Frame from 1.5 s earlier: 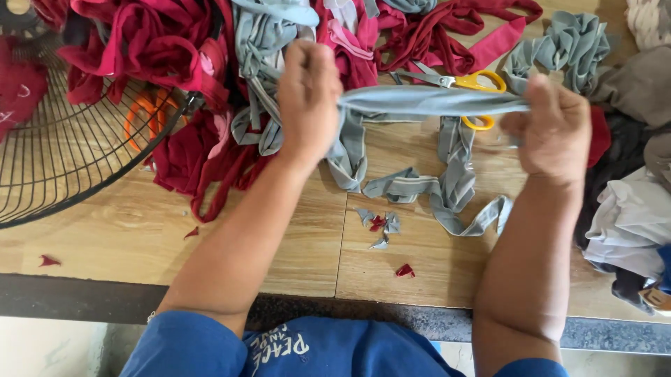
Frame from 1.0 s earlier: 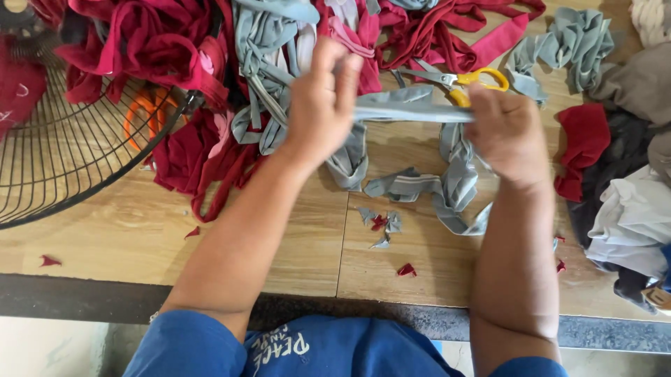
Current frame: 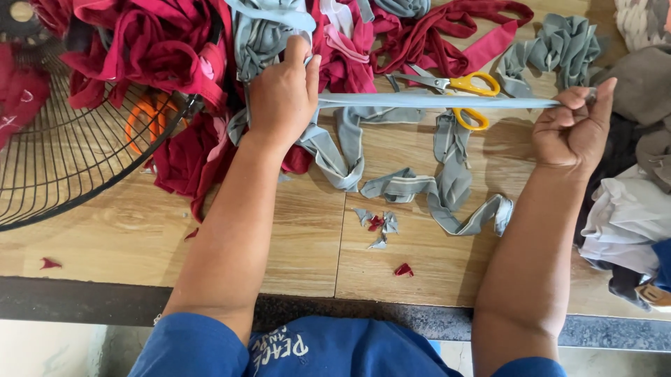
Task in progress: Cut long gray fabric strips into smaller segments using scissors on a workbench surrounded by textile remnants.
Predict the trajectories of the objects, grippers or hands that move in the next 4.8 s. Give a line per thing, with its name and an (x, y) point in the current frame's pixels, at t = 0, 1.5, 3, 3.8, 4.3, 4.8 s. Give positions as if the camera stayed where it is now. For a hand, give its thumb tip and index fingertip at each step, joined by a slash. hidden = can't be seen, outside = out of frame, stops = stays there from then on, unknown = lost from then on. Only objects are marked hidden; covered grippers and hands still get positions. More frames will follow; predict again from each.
long gray fabric strip: (435, 102) (411, 115) (415, 128) (427, 88) (410, 107) (424, 124)
left hand: (313, 57)/(302, 53) (405, 118)/(417, 106) (407, 118)/(411, 113) (274, 27)/(279, 23) (363, 76)/(367, 81) (406, 105)/(435, 54)
right hand: (618, 87)/(593, 95) (419, 125)/(426, 120) (421, 125)/(417, 128) (513, 87)/(523, 84) (447, 125)/(450, 112) (432, 130)/(432, 115)

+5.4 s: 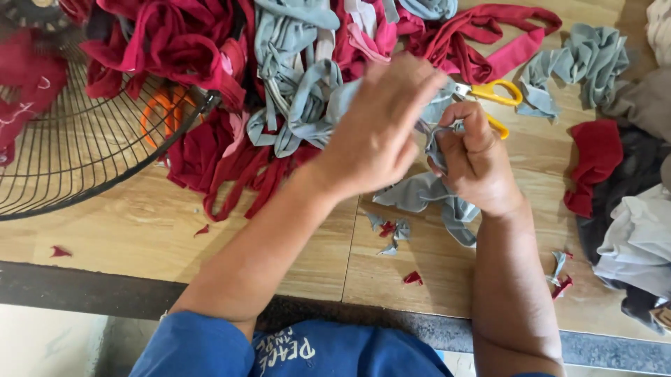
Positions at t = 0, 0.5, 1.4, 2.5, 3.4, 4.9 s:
long gray fabric strip: (433, 131) (424, 112) stops
left hand: (411, 115)/(448, 69) (422, 127)/(416, 119) (416, 125)/(418, 118) (423, 131)/(439, 123) (420, 121)/(421, 115) (430, 113)/(425, 121)
right hand: (443, 130)/(439, 124) (431, 126)/(429, 127) (439, 127)/(432, 127) (453, 117)/(445, 119) (423, 132)/(432, 132) (423, 122)/(436, 125)

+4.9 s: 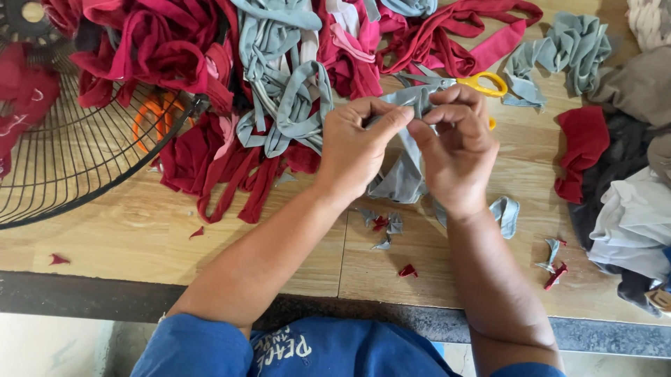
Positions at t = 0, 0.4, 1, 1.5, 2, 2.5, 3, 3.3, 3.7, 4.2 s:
long gray fabric strip: (413, 105) (411, 106) (413, 105) (414, 108) (420, 139) (414, 126) (460, 136) (440, 126) (456, 56) (440, 30)
left hand: (417, 109)/(413, 117) (408, 106)/(407, 109) (409, 112)/(406, 112) (400, 111)/(403, 116) (417, 145)/(413, 139) (375, 119)/(375, 113) (420, 159)/(407, 171) (421, 117)/(422, 150) (365, 26)/(350, 76) outside
right hand: (411, 117)/(424, 121) (430, 127)/(430, 118) (415, 124)/(422, 119) (431, 113)/(434, 114) (447, 104)/(422, 135) (469, 87)/(454, 134) (522, 76)/(523, 120) (506, 70)/(505, 80) (577, 21)/(572, 68) (555, 24)/(534, 39)

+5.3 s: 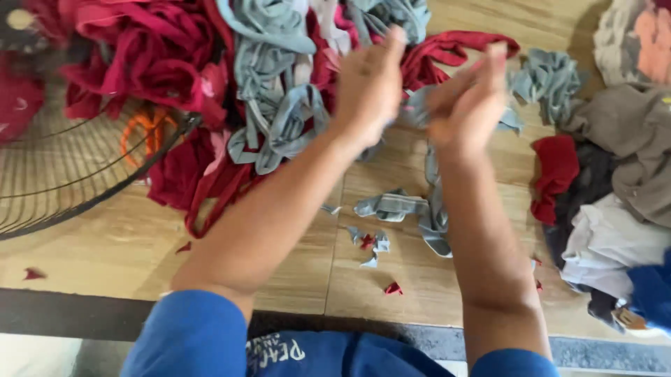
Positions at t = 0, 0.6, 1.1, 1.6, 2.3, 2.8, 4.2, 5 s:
long gray fabric strip: (415, 108) (434, 107) (454, 94) (425, 137) (438, 126) (464, 114) (448, 89) (398, 161)
left hand: (392, 38)/(384, 90) (355, 19)/outside (421, 59)/(418, 86) (404, 69)/(389, 109) (374, 61)/(367, 107) (407, 78)/(387, 121) (418, 81)/(394, 103) (405, 108)/(386, 127)
right hand: (508, 52)/(482, 82) (542, 57)/(525, 80) (509, 80)/(500, 116) (542, 57)/(513, 83) (640, 51)/(602, 55) (647, 64)/(618, 75) (482, 66)/(465, 92) (509, 63)/(501, 90)

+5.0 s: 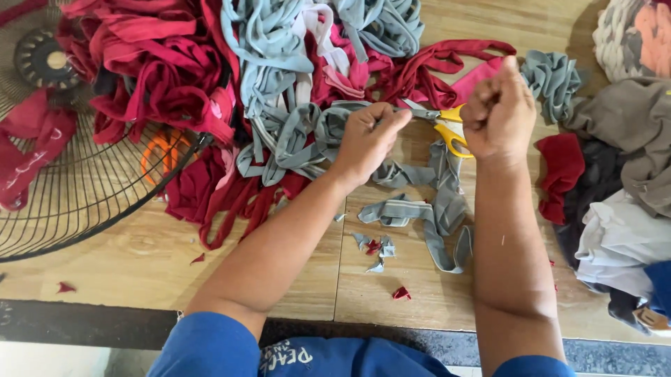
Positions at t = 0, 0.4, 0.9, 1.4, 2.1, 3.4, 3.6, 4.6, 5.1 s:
long gray fabric strip: (398, 168) (387, 156) (430, 133) (419, 141) (433, 112) (377, 121) (366, 127) (426, 109) (434, 110)
left hand: (403, 116)/(385, 135) (352, 86)/(342, 110) (387, 108)/(378, 131) (381, 86)/(373, 124) (358, 76)/(350, 118) (344, 74)/(358, 86) (354, 71)/(366, 81) (365, 130)/(356, 138) (368, 123)/(352, 140)
right hand: (504, 68)/(498, 94) (419, 167)/(420, 161) (512, 74)/(492, 94) (486, 85)/(467, 121) (562, 28)/(534, 66) (410, 62)/(396, 58) (371, 103)/(357, 143) (497, 77)/(520, 83) (571, 40)/(548, 53)

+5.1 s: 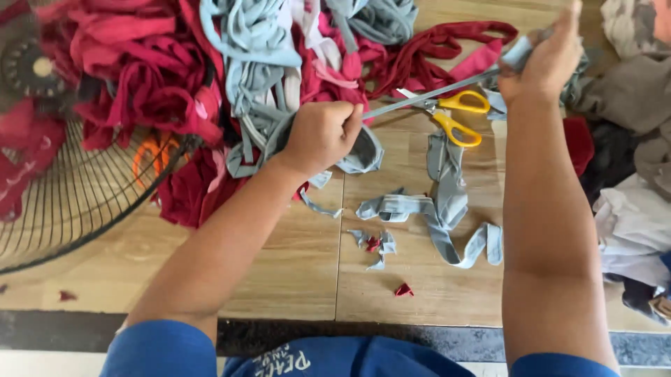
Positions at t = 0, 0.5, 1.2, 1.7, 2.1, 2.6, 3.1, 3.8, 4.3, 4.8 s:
long gray fabric strip: (430, 94) (370, 81) (453, 85) (400, 111) (428, 103) (405, 81) (436, 95) (424, 99) (456, 102) (453, 107)
left hand: (359, 112)/(343, 131) (370, 114)/(371, 131) (365, 106)/(352, 117) (399, 118)/(400, 111) (399, 115)/(396, 127) (342, 49)/(345, 65) (331, 46)/(325, 99) (342, 55)/(339, 109) (406, 128)/(390, 139) (411, 139)/(408, 148)
right hand: (579, 8)/(555, 24) (425, 76)/(408, 62) (624, 28)/(602, 38) (405, 94)/(395, 104) (466, 70)/(462, 65) (504, 50)/(484, 67) (598, 5)/(562, 23) (541, 36)/(512, 42) (609, 15)/(573, 42) outside/(558, 37)

